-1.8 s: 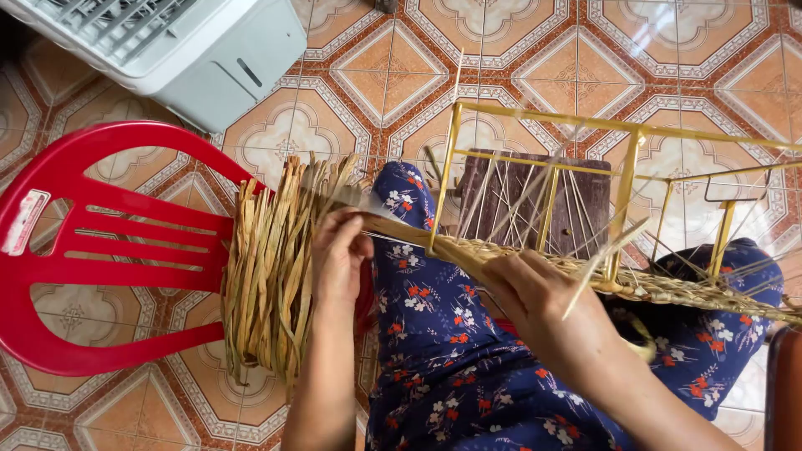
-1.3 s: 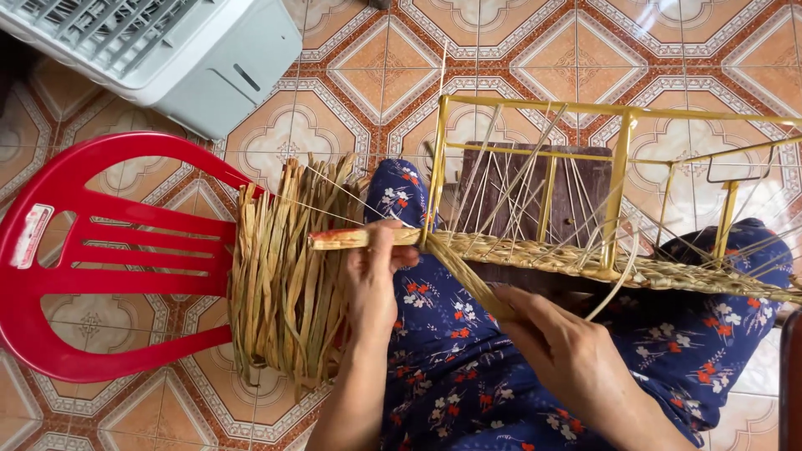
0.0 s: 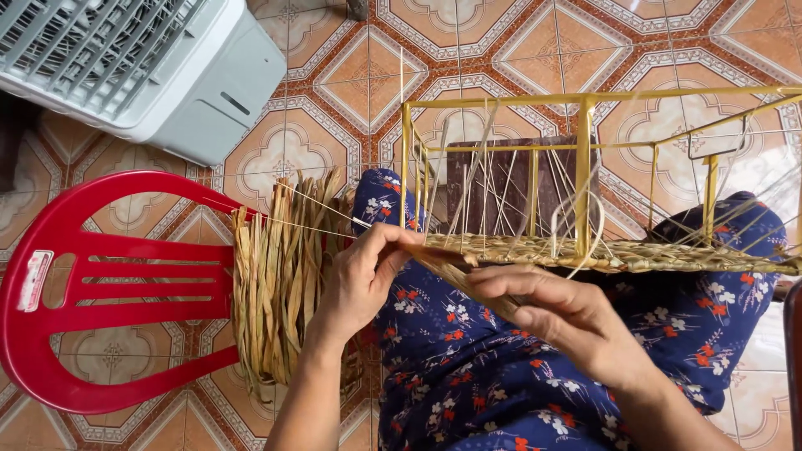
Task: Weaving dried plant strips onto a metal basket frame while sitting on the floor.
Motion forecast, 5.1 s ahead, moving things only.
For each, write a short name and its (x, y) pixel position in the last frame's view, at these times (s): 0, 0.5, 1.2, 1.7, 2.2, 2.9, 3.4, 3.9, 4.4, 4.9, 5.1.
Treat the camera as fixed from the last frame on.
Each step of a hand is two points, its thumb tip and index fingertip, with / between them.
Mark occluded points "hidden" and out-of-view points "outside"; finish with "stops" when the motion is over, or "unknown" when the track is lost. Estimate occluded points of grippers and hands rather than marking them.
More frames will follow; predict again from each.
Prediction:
yellow metal basket frame: (585, 185) (583, 186) (578, 191) (578, 197) (578, 195) (572, 193) stops
pale dried plant strip: (482, 288) (473, 306) (459, 319) (557, 264) (537, 260) (436, 316) (494, 285) (510, 275) (443, 319) (592, 212) (585, 208)
short brown dried plant strip: (439, 257) (406, 222) (463, 265) (472, 284) (449, 278) (452, 286) stops
left hand: (411, 248)/(406, 238) (396, 233)/(403, 234) (415, 244)/(425, 237) (440, 271)/(440, 260) (427, 253)/(422, 246) (426, 242)/(424, 234) (424, 241)/(421, 240) (430, 242)/(428, 234) (421, 233)/(423, 239) (430, 243)/(431, 233) (430, 245)/(431, 236)
right hand: (520, 308)/(489, 288) (440, 277)/(423, 240) (483, 356)/(474, 339) (614, 286)/(603, 258) (481, 340)/(458, 296) (485, 304)/(452, 291) (475, 272)/(459, 247) (488, 244)/(483, 238) (458, 327)/(427, 328) (511, 320)/(485, 296) (504, 243)/(489, 197)

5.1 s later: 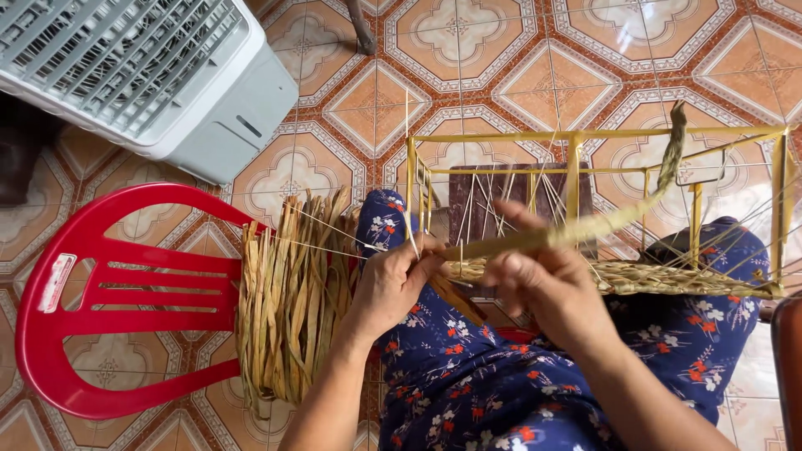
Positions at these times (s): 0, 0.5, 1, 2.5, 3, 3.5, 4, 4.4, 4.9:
pale dried plant strip: (589, 228) (461, 120) (558, 322) (537, 293) hidden hidden hidden (484, 303) (481, 308)
short brown dried plant strip: (457, 298) (460, 301) (461, 303) (460, 295) (460, 287) (443, 276) (476, 280) (485, 274) (455, 269)
left hand: (440, 258)/(441, 250) (443, 264)/(445, 260) (447, 265)/(446, 258) (437, 250)/(433, 250) (450, 291)/(453, 266) (437, 274)/(433, 271) (464, 268)/(468, 262) (473, 263)/(475, 252) (388, 271)/(389, 253)
right hand: (512, 258)/(498, 215) (454, 81)/(445, 95) (769, 332)/(721, 327) (468, 339)/(472, 295) (479, 294)/(481, 275) (467, 291)/(462, 273) (477, 286)/(495, 269) (489, 285)/(499, 277) (514, 302)/(503, 274)

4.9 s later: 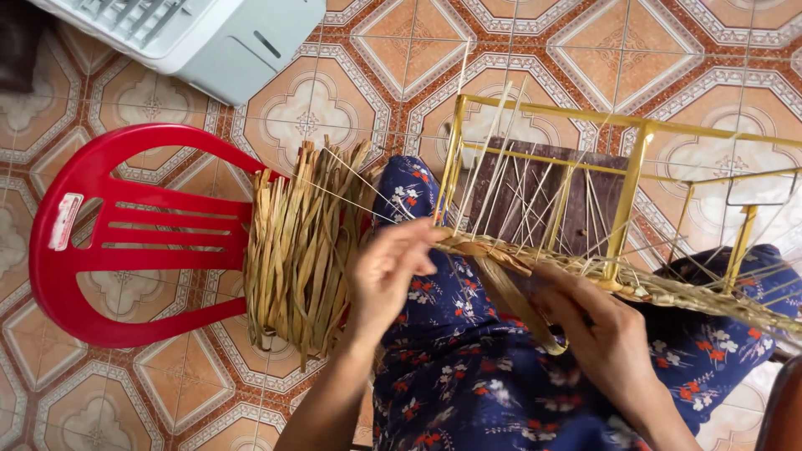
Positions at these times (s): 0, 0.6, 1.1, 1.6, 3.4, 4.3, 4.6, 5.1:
yellow metal basket frame: (624, 207) (624, 207) (624, 207) (624, 207) (624, 207) (645, 207) (638, 212) (637, 208)
pale dried plant strip: (514, 298) (519, 299) (515, 291) (508, 287) (541, 294) (523, 282) (519, 284) (512, 286)
long dried plant strip: hidden hidden (284, 238) (233, 231) outside (723, 337) (722, 328) (700, 324)
left hand: (422, 243)/(426, 224) (298, 238)/(292, 234) (300, 239)/(295, 233) (226, 216)/(217, 216) (466, 272)/(467, 247) (499, 261)/(496, 257) (504, 264)/(498, 261) (512, 232)/(503, 222)
right hand: (552, 299)/(545, 267) (563, 332)/(553, 307) (548, 340)/(538, 311) (501, 346)/(488, 312) (731, 415)/(723, 383) (525, 261)/(535, 234) (508, 255)/(525, 244) (530, 317)/(535, 303)

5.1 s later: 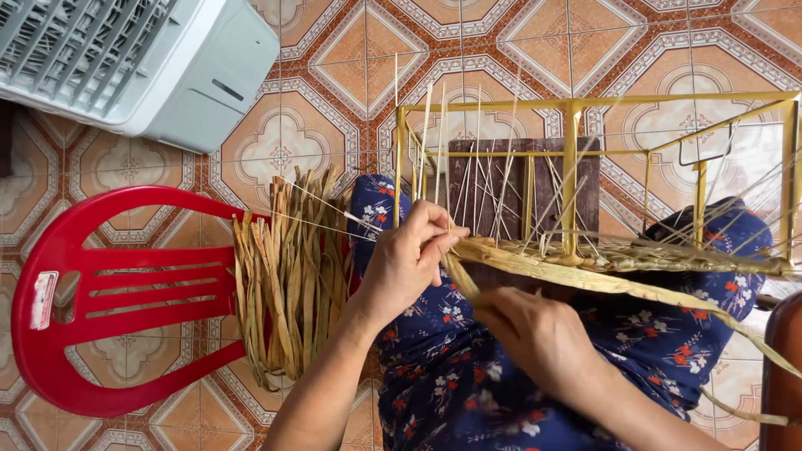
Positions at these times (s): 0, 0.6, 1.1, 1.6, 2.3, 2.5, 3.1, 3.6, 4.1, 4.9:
pale dried plant strip: (466, 286) (592, 266) (601, 275) (538, 264) (565, 256) (572, 252) (513, 264) (499, 271) (496, 305) (487, 279)
long dried plant strip: (639, 289) (680, 322) (687, 363) (581, 327) (633, 339) (666, 296) (624, 255) (625, 244) (636, 263) (663, 253)
left hand: (453, 234)/(443, 226) (461, 247)/(460, 244) (479, 247)/(474, 248) (475, 245)/(483, 250) (475, 222)/(469, 217) (471, 226)/(470, 226) (480, 254)/(476, 250) (472, 240)/(471, 239) (487, 245)/(478, 243) (485, 236)/(481, 235)
right hand: (485, 313)/(487, 299) (483, 288)/(479, 259) (552, 292)/(511, 277) (553, 279)/(569, 270) (482, 281)/(499, 250) (481, 277)/(484, 249) (534, 290)/(537, 258) (547, 303)/(524, 271) (512, 300)/(502, 272) (567, 280)/(542, 275)

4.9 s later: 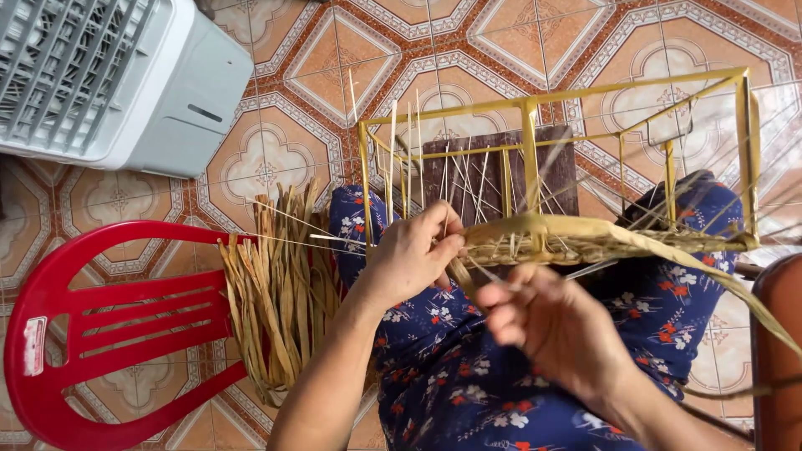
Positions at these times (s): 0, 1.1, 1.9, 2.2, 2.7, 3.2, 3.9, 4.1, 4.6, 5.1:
pale dried plant strip: (466, 282) (475, 290) (529, 221) (552, 249) (544, 262) (538, 261) (544, 255) (556, 254) hidden hidden
long dried plant strip: (633, 238) (622, 271) (650, 277) (653, 296) (678, 312) (686, 319) (556, 281) (526, 295) (628, 244) (630, 226)
left hand: (459, 240)/(455, 240) (467, 234)/(460, 228) (467, 253)/(463, 242) (463, 256)/(463, 245) (482, 241)/(483, 241) (491, 236)/(494, 237) (486, 271)/(470, 247) (481, 231)/(475, 216) (489, 252)/(483, 245) (499, 240)/(498, 237)
right hand: (542, 276)/(516, 274) (505, 298)/(508, 294) (507, 260)/(503, 211) (496, 257)/(500, 236) (582, 280)/(559, 256) (530, 279)/(535, 253) (560, 285)/(572, 268) (545, 309)/(550, 293) (529, 262)/(525, 246) (585, 229)/(552, 236)

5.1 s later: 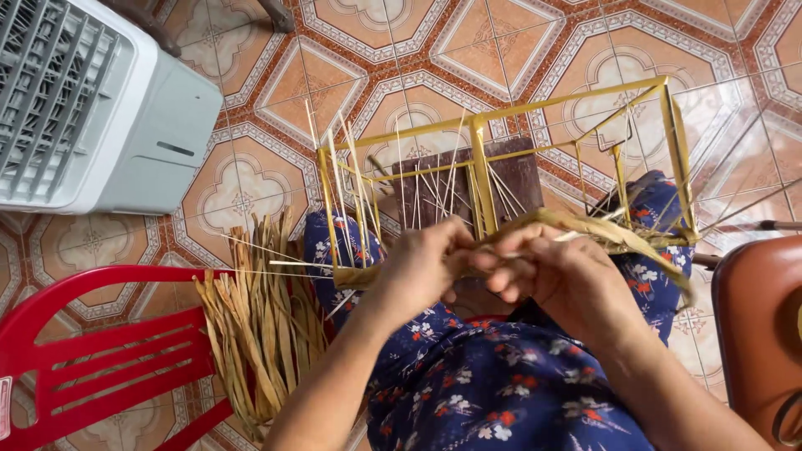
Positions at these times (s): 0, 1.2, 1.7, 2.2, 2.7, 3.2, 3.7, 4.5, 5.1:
pale dried plant strip: hidden (528, 278) (550, 291) (565, 300) (519, 279) (564, 284) (558, 288) (567, 280) (593, 294)
long dried plant strip: (589, 227) (662, 240) (556, 268) (585, 235) (466, 154) (465, 155) (516, 175) (671, 270) (610, 268)
left hand: (470, 249)/(469, 246) (464, 267)/(450, 246) (467, 238)/(467, 235) (493, 273)/(492, 258) (478, 242)/(463, 229) (480, 239)/(481, 244) (485, 279)/(466, 256) (503, 274)/(491, 231) (507, 260)/(496, 258)
right hand: (545, 234)/(516, 242) (549, 264)/(547, 232) (563, 301)/(565, 281) (605, 257)/(579, 269) (514, 247)/(510, 227) (503, 225)/(488, 198) (535, 224)/(529, 214) (630, 252)/(601, 230) unknown

